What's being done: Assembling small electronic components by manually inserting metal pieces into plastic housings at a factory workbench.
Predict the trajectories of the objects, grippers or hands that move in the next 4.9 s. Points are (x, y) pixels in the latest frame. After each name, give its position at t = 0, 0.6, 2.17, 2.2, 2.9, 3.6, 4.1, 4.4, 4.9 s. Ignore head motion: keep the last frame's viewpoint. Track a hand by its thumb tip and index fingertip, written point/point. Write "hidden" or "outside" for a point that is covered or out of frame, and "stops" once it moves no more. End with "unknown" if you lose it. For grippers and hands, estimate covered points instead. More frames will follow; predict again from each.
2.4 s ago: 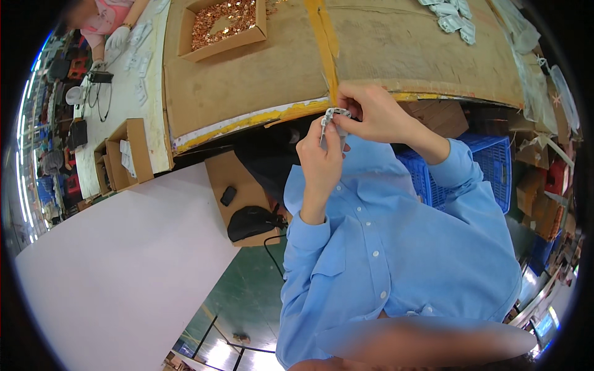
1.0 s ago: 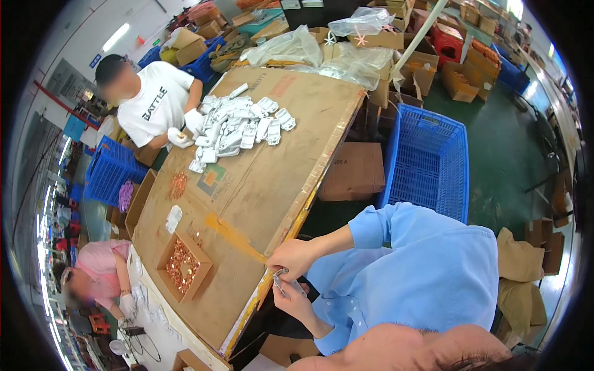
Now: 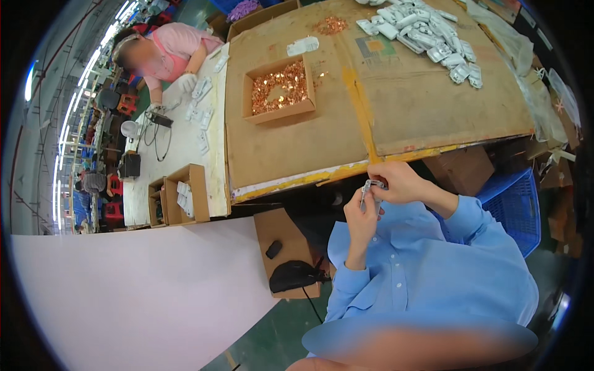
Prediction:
white plastic housing: (371, 195) (374, 194) (378, 198) (378, 197) (380, 196) (379, 199) stops
left hand: (370, 190)/(376, 189) (372, 190)/(379, 192) (376, 193)/(382, 191) (376, 193)/(383, 191) (383, 193)/(386, 191) (381, 197)/(385, 193) (385, 199)/(388, 191) stops
right hand: (376, 191)/(381, 183) (377, 191)/(380, 182) (381, 191)/(388, 184) (381, 190)/(388, 183) (387, 192)/(390, 185) (386, 196)/(390, 188) (392, 195)/(394, 186) stops

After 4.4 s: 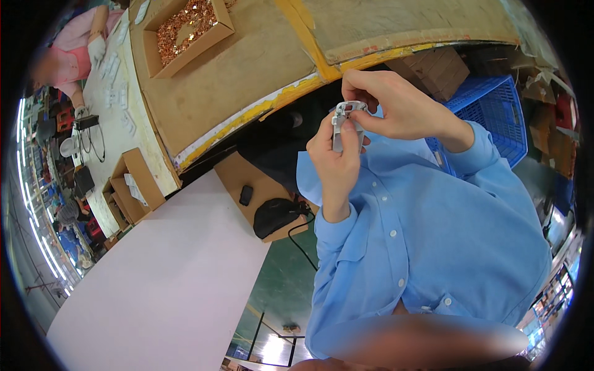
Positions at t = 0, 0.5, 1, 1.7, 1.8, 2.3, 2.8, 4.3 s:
white plastic housing: (347, 123) (346, 124) (344, 123) (347, 123) (349, 119) (336, 120) (294, 121) hidden
left hand: (348, 120)/(351, 108) (350, 120)/(352, 110) (346, 118)/(349, 110) (347, 119)/(351, 114) (350, 118)/(354, 112) (334, 118)/(333, 113) (287, 133)/(286, 129) (214, 116)/(192, 112)
right hand: (359, 115)/(360, 103) (357, 115)/(356, 103) (353, 117)/(354, 104) (354, 114)/(361, 103) (357, 112)/(364, 102) (338, 112)/(343, 101) (301, 98)/(305, 89) outside

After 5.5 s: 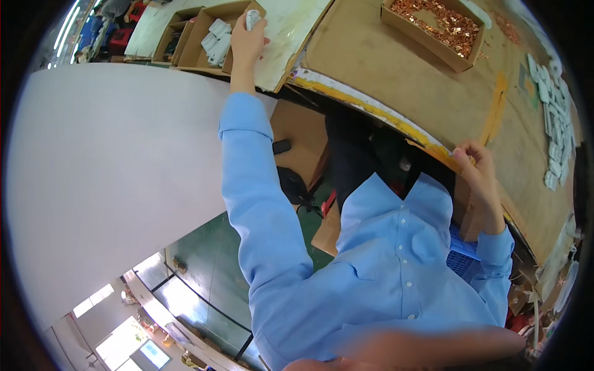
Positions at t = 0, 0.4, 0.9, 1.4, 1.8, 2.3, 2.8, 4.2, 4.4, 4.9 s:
white plastic housing: (252, 20) (237, 26) (222, 15) (180, 33) (178, 44) (179, 41) (170, 50) (335, 132) (362, 136) (440, 155)
left hand: (264, 20)/(252, 14) (252, 24)/(246, 25) (232, 14)/(218, 22) (178, 42)/(167, 41) (174, 54)/(167, 53) (174, 50)/(167, 50) (163, 56)/(161, 56) (338, 132)/(335, 118) (356, 129)/(357, 114) (419, 131)/(431, 113)
right hand: (456, 151)/(459, 157) (449, 127)/(451, 130) (457, 33)/(460, 36) (466, 48)/(467, 46) (467, 51)/(466, 50) (474, 61)/(473, 59) (470, 47)/(469, 41) (435, 17)/(435, 16) (439, 12)/(434, 6) (452, 158)/(454, 145)

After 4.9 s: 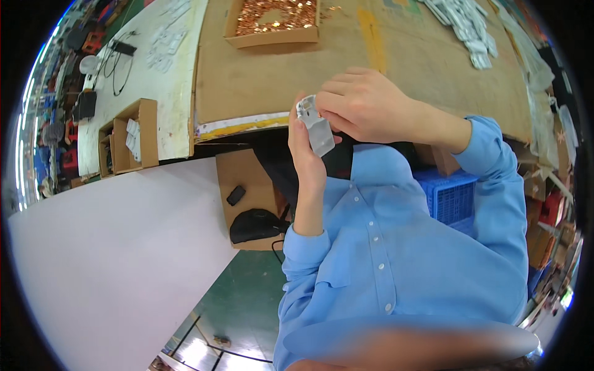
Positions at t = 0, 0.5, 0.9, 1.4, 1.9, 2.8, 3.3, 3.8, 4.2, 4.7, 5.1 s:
white plastic housing: (316, 125) (360, 139) (367, 145) (373, 155) (377, 156) (378, 152) (374, 145) (276, 102) (173, 65) (178, 37) hidden
white plastic housing: (481, 60) (481, 60) (481, 60) (481, 60) (481, 60) (481, 60) (481, 60) (481, 60) (489, 74) (436, 78) (277, 155)
small copper contact: hidden (351, 120) (360, 129) hidden hidden hidden hidden hidden hidden hidden hidden
left hand: (292, 119)/(304, 96) (339, 131)/(346, 102) (357, 142)/(361, 125) (363, 151)/(369, 143) (367, 153)/(375, 149) (363, 153)/(368, 146) (365, 154)/(365, 141) (265, 117)/(266, 118) (175, 69)/(167, 78) (274, 98)/(238, 79) (312, 150)/(298, 133)
right hand: (334, 118)/(326, 107) (358, 123)/(355, 118) (366, 130)/(376, 119) (374, 148)/(384, 138) (375, 151)/(387, 140) (371, 149)/(374, 139) (371, 145)/(375, 135) (393, 98)/(394, 94) (494, 89)/(490, 77) (445, 91)/(446, 82) (296, 74)/(293, 66)

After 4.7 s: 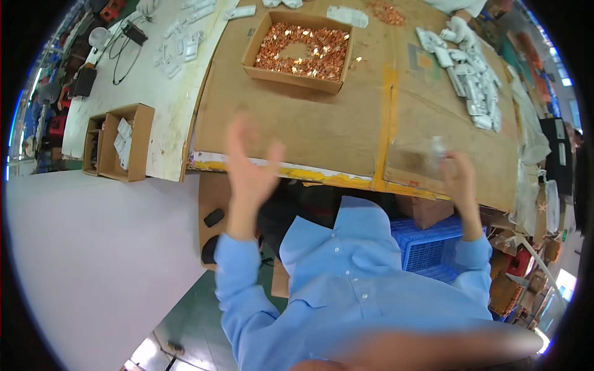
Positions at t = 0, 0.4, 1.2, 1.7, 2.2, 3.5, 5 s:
white plastic housing: (438, 151) (272, 210) (261, 198) (272, 194) (279, 191) (323, 178) (344, 216)
left hand: (278, 145)/(244, 115) (305, 205)/(293, 184) (292, 198)/(288, 182) (298, 197)/(294, 181) (302, 195)/(299, 182) (329, 199)/(325, 163) (351, 229)/(357, 211)
right hand: (443, 163)/(446, 155) (309, 131)/(307, 120) (324, 40)/(324, 40) (322, 38)/(318, 39) (324, 41)/(311, 39) (349, 175)/(348, 169) (362, 219)/(364, 217)

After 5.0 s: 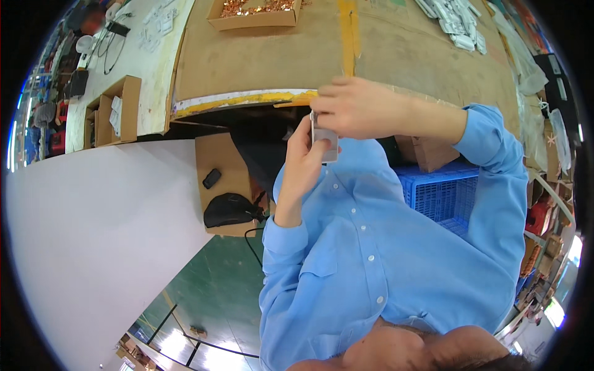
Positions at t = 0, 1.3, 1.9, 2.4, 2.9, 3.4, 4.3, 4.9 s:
white plastic housing: (324, 137) (328, 131) (330, 134) (310, 114) (136, 55) hidden hidden hidden
white plastic housing: hidden hidden hidden hidden hidden (458, 26) (254, 140) (245, 105)
small copper contact: hidden (328, 114) (330, 112) (305, 88) hidden hidden hidden hidden
left hand: (326, 141)/(331, 123) (324, 122)/(332, 123) (330, 122)/(334, 119) (287, 108)/(285, 103) (131, 56)/(124, 65) (156, 45)/(135, 49) (216, 146)/(247, 128) (209, 113)/(246, 97)
right hand: (335, 127)/(336, 124) (334, 120)/(333, 108) (336, 115)/(340, 106) (313, 92)/(315, 74) (442, 38)/(449, 33) (452, 22)/(456, 18) outside outside

